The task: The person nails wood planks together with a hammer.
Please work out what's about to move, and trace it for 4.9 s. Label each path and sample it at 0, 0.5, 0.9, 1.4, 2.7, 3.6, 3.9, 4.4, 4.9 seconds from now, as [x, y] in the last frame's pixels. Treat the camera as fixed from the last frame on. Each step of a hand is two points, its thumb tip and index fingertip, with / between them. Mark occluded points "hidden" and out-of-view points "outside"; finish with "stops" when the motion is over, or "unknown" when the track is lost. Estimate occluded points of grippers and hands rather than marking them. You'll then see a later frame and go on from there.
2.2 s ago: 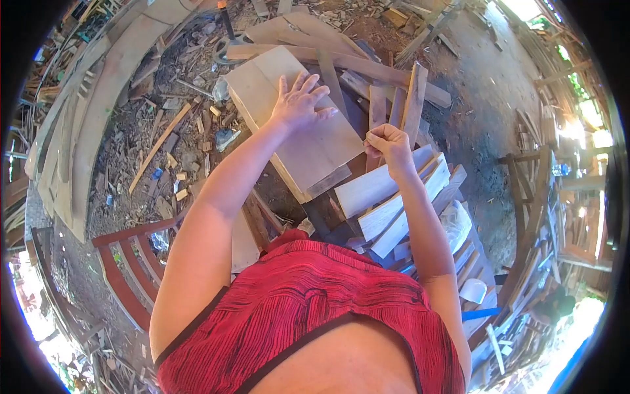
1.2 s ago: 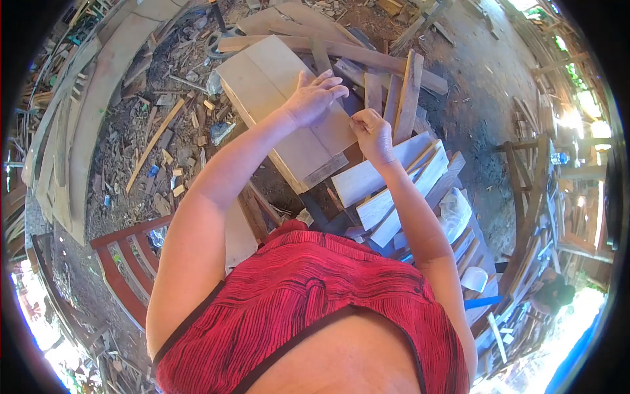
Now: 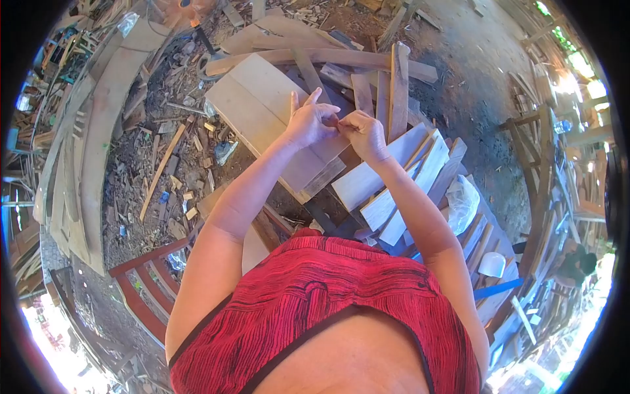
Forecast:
claw hammer with blue handle: hidden hidden hidden [416, 255] [436, 254] [385, 114] [364, 125] [367, 122] [362, 127]
right hand: [341, 126]/[342, 124] [342, 132]/[343, 125] [389, 135]/[392, 128] [456, 268]/[458, 268] [425, 259]/[429, 258] [380, 129]/[387, 114] [363, 136]/[368, 121] stops

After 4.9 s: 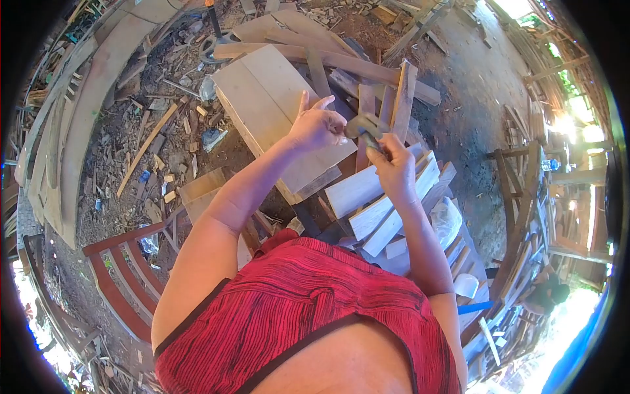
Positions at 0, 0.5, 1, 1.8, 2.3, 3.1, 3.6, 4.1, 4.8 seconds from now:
claw hammer with blue handle: [371, 140] [373, 138] [372, 133] [374, 129] [379, 124] [378, 122] [382, 122] [369, 137] [382, 125]
left hand: [341, 141]/[338, 137] [339, 142]/[339, 136] [333, 123]/[337, 113] [334, 123]/[329, 118] stops
right hand: [371, 150]/[377, 140] [371, 151]/[377, 142] [370, 145]/[376, 139] [370, 143]/[376, 135] [373, 142]/[377, 137] [373, 139]/[377, 126] [378, 138]/[383, 125] [369, 146]/[373, 137] [375, 142]/[379, 126]

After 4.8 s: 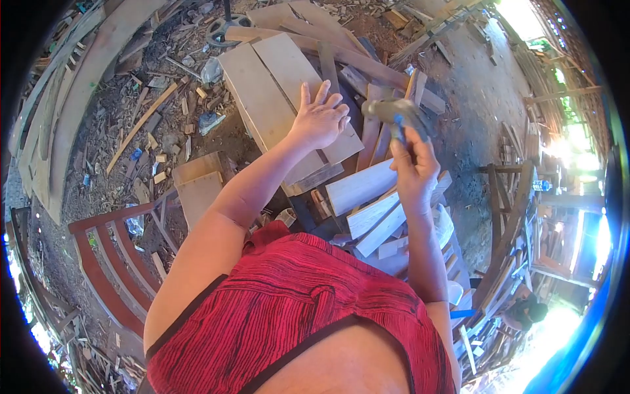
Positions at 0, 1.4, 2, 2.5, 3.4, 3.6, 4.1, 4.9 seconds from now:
claw hammer with blue handle: [399, 127] [406, 129] [377, 142] [376, 141] [405, 146] [397, 153] [374, 141] [390, 131]
left hand: [345, 118]/[341, 113] [344, 117]/[341, 112] [343, 119]/[339, 113] [343, 119]/[339, 113] [341, 113]/[341, 100] [338, 111]/[337, 97] [342, 114]/[331, 98] [341, 113]/[330, 99]
right hand: [390, 143]/[396, 128] [402, 145]/[406, 131] [378, 152]/[382, 144] [375, 152]/[383, 140] [400, 159]/[405, 147] [394, 165]/[397, 157] [374, 152]/[378, 143] [387, 148]/[393, 132]

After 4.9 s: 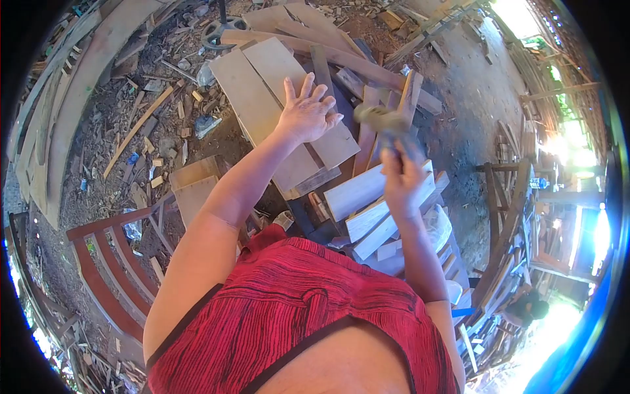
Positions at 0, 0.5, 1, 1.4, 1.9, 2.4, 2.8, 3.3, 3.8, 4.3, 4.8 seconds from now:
claw hammer with blue handle: [388, 135] [381, 140] [374, 142] [407, 125] [398, 129] [392, 130] [382, 138] [378, 138] [374, 138] [378, 146] [384, 199]
right hand: [385, 152]/[391, 136] [379, 154]/[385, 141] [374, 154]/[381, 141] [402, 142]/[406, 126] [394, 147]/[396, 131] [391, 144]/[393, 130] [378, 153]/[377, 145] [377, 151]/[378, 140] [374, 150]/[377, 141] [375, 156]/[376, 149] [379, 207]/[387, 198]

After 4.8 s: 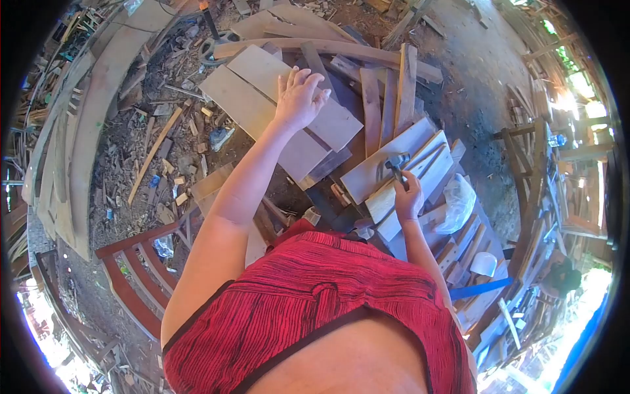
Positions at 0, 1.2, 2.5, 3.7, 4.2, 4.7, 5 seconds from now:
left hand: [326, 93]/[318, 80] [257, 51]/[244, 52] [271, 49]/[257, 36] [238, 62]/[229, 63] [249, 53]/[241, 53] stops
right hand: [396, 182]/[403, 172] [337, 133]/[354, 115] [336, 135]/[354, 118] [327, 151]/[355, 117] [331, 154]/[354, 115] stops

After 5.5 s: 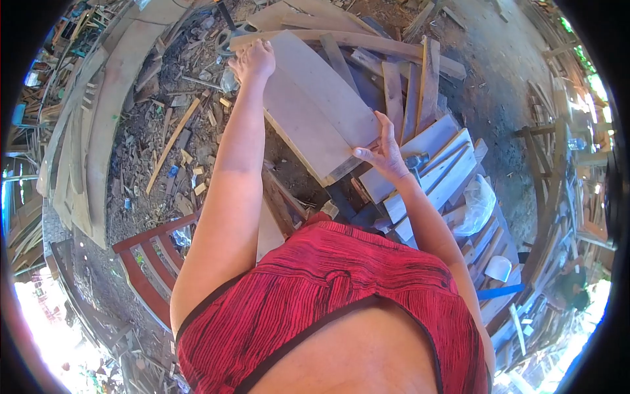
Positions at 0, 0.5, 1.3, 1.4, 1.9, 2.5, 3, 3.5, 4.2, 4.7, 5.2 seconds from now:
claw hammer with blue handle: [416, 172] [416, 172] [416, 172] [416, 172] [416, 172] [416, 172] [416, 172] [416, 172] [416, 172] [416, 172] [409, 183]
left hand: [265, 44]/[258, 45] [264, 44]/[258, 46] [268, 41]/[260, 43] [267, 42]/[260, 44] [265, 131]/[257, 123] [307, 147]/[308, 141] [309, 147]/[309, 142] [304, 150]/[302, 140] [296, 147]/[293, 137] [344, 102]/[335, 72] [350, 112]/[341, 81]
right hand: [354, 153]/[373, 116] [343, 161]/[386, 116] [347, 157]/[378, 117] [347, 159]/[375, 118] [368, 127]/[375, 108] [370, 131]/[369, 108] [357, 123]/[361, 102] [357, 127]/[364, 104] [356, 145]/[369, 109] [411, 181]/[422, 158] [415, 188]/[419, 166]

